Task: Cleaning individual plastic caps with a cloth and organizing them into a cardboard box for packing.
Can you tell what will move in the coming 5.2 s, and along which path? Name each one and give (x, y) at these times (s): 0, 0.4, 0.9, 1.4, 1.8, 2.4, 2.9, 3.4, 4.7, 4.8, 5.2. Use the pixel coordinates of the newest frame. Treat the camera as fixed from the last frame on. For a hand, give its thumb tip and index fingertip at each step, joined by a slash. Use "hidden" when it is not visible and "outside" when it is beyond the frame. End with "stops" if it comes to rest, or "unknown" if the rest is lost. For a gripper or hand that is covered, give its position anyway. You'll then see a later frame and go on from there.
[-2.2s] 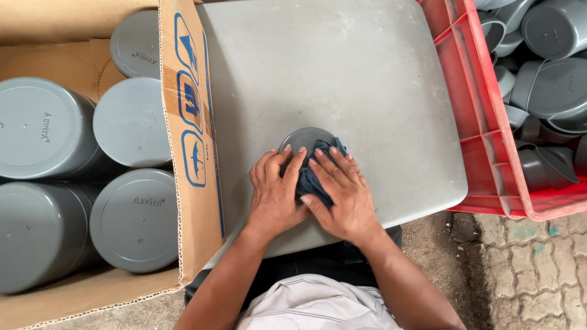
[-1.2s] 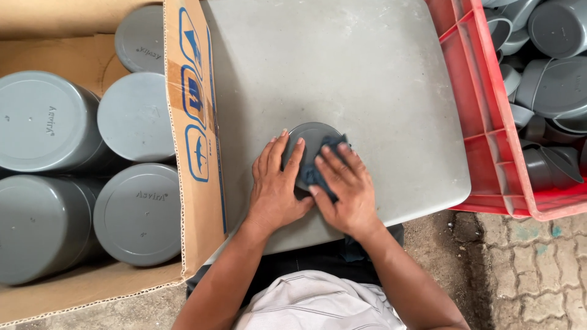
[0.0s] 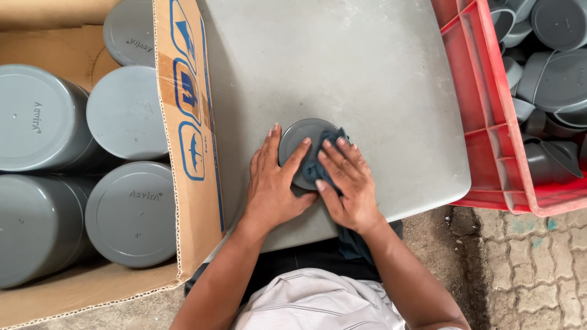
shallow gray plastic cap: (311, 152) (312, 153) (316, 149) (314, 142) (313, 143) (310, 143) (311, 145) (311, 146) (314, 159) (316, 165) (317, 166)
dark teal cloth: (327, 159) (338, 151) (332, 146) (332, 147) (323, 163) (325, 160) (323, 165) (321, 164) (334, 176) (345, 171) (347, 158)
left hand: (316, 194)/(307, 140) (321, 192)/(306, 141) (321, 191)/(312, 147) (319, 187)/(312, 148) (312, 182)/(310, 148) (311, 185)/(306, 142) (313, 185)/(307, 144) (314, 185)/(307, 149) (334, 198)/(318, 163) (338, 205)/(318, 166) (326, 214)/(308, 157)
right hand: (317, 180)/(319, 154) (336, 155)/(342, 130) (330, 151)/(335, 127) (331, 156)/(335, 127) (314, 185)/(329, 150) (319, 176)/(321, 150) (315, 183)/(321, 156) (313, 183)/(319, 158) (342, 193)/(338, 158) (363, 179)/(351, 142) (365, 155)/(352, 128)

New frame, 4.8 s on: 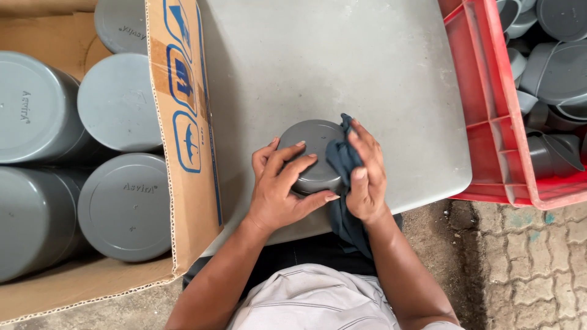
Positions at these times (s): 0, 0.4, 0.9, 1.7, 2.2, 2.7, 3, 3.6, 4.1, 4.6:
shallow gray plastic cap: (314, 156) (314, 157) (307, 182) (311, 173) (312, 174) (306, 175) (309, 177) (305, 179) (310, 175) (304, 176)
dark teal cloth: (343, 162) (345, 150) (324, 163) (343, 170) (339, 170) (323, 164) (335, 170) (329, 176) (335, 188) (329, 186)
left hand: (336, 197)/(316, 157) (323, 206)/(305, 148) (320, 213)/(304, 158) (304, 193)/(305, 152) (310, 196)/(304, 150) (309, 194)/(303, 152) (304, 197)/(306, 160) (313, 196)/(309, 155) (309, 189)/(305, 147) (301, 188)/(299, 149)
right hand: (362, 170)/(350, 132) (364, 146)/(350, 118) (336, 183)/(330, 148) (360, 168)/(352, 145) (347, 175)/(344, 146) (321, 181)/(318, 155) (342, 178)/(340, 154) (337, 182)/(333, 158) (346, 192)/(343, 167) (340, 192)/(332, 166)

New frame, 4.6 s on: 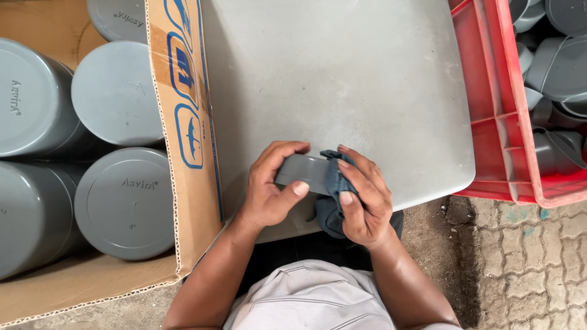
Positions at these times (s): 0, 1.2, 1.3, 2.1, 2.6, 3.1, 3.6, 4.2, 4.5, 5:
dark teal cloth: (336, 184) (334, 174) (329, 172) (327, 173) (336, 165) (341, 173) (341, 166) (341, 163) (343, 176) (341, 177)
left hand: (307, 186)/(304, 145) (294, 179)/(293, 148) (310, 184)/(308, 153) (311, 194)/(308, 156) (312, 189)/(313, 162) (314, 187)/(311, 161) (313, 180)/(323, 155) (320, 175)/(329, 155) (298, 180)/(297, 150) (294, 192)/(289, 159)
right hand: (347, 190)/(339, 164) (346, 175)/(342, 149) (338, 183)/(330, 154) (335, 185)/(324, 158) (324, 182)/(321, 162) (324, 186)/(324, 162) (322, 186)/(321, 159) (332, 185)/(328, 161) (358, 175)/(346, 151) (356, 182)/(345, 157)

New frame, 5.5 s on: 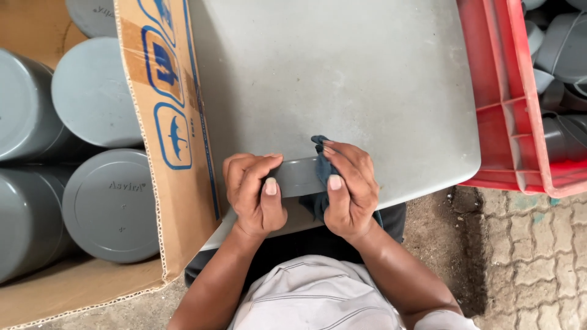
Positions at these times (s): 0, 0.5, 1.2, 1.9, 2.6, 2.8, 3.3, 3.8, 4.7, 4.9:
shallow gray plastic cap: (303, 177) (302, 177) (307, 174) (305, 175) (301, 168) (291, 170) (291, 170) (295, 163) (304, 178) (304, 181)
dark teal cloth: (325, 171) (320, 171) (334, 173) (319, 172) (317, 166) (323, 170) (318, 167) (319, 164) (325, 159) (324, 159)
left hand: (270, 184)/(283, 159) (294, 190)/(289, 154) (283, 186)/(289, 156) (301, 186)/(302, 159) (300, 173)/(300, 145) (266, 178)/(268, 149) (262, 175)/(271, 147) (283, 177)/(283, 140) (296, 154)/(287, 138) (292, 146)/(291, 134)
right hand: (337, 175)/(325, 152) (330, 185)/(320, 157) (354, 178)/(335, 145) (333, 189)/(321, 151) (322, 180)/(315, 149) (338, 173)/(326, 146) (329, 173)/(319, 144) (330, 174)/(320, 142) (317, 158)/(317, 137) (314, 160)/(315, 146)

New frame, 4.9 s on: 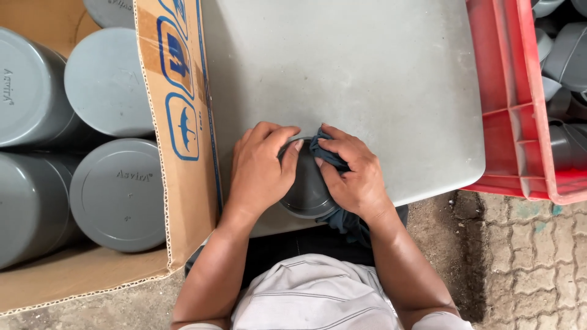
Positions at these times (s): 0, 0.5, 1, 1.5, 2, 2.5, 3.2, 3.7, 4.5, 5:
shallow gray plastic cap: (308, 178) (311, 178) (315, 182) (310, 182) (309, 181) (318, 185) (301, 167) (311, 170) (308, 163) (320, 177)
dark teal cloth: (329, 157) (345, 170) (341, 161) (330, 157) (333, 155) (342, 161) (340, 158) (337, 145) (343, 158) (335, 146)
left hand: (298, 143)/(297, 131) (293, 145)/(297, 142) (299, 147)/(307, 142) (299, 149)/(306, 142) (301, 150)/(289, 148) (303, 159)/(303, 150) (271, 144)/(283, 127) (302, 140)/(288, 133) (281, 133)/(293, 126) (303, 149)/(311, 135)
right hand: (319, 158)/(320, 143) (338, 164)/(339, 153) (332, 160)/(334, 147) (324, 153)/(316, 146) (329, 156)/(326, 139) (333, 158)/(331, 146) (332, 155)/(336, 142) (329, 140)/(328, 128) (340, 150)/(344, 147) (329, 144)/(329, 133)

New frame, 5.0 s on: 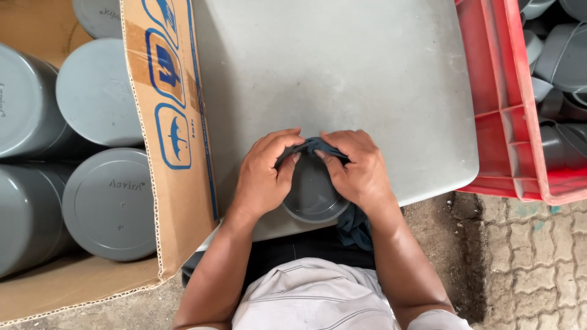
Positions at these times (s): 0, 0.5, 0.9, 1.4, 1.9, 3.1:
shallow gray plastic cap: (313, 182) (307, 193) (304, 182) (300, 179) (303, 187) (309, 183)
dark teal cloth: (327, 150) (320, 161) (339, 169) (317, 145) (317, 151) (330, 152)
left hand: (295, 154)/(303, 140) (298, 159)/(305, 146) (287, 150)/(293, 136) (282, 147)/(285, 129) (293, 151)/(299, 139) (290, 153)/(287, 150)
right hand: (321, 148)/(321, 137) (313, 160)/(310, 150) (332, 166)/(337, 157) (308, 141)/(307, 131) (304, 147)/(304, 139) (322, 147)/(326, 144)

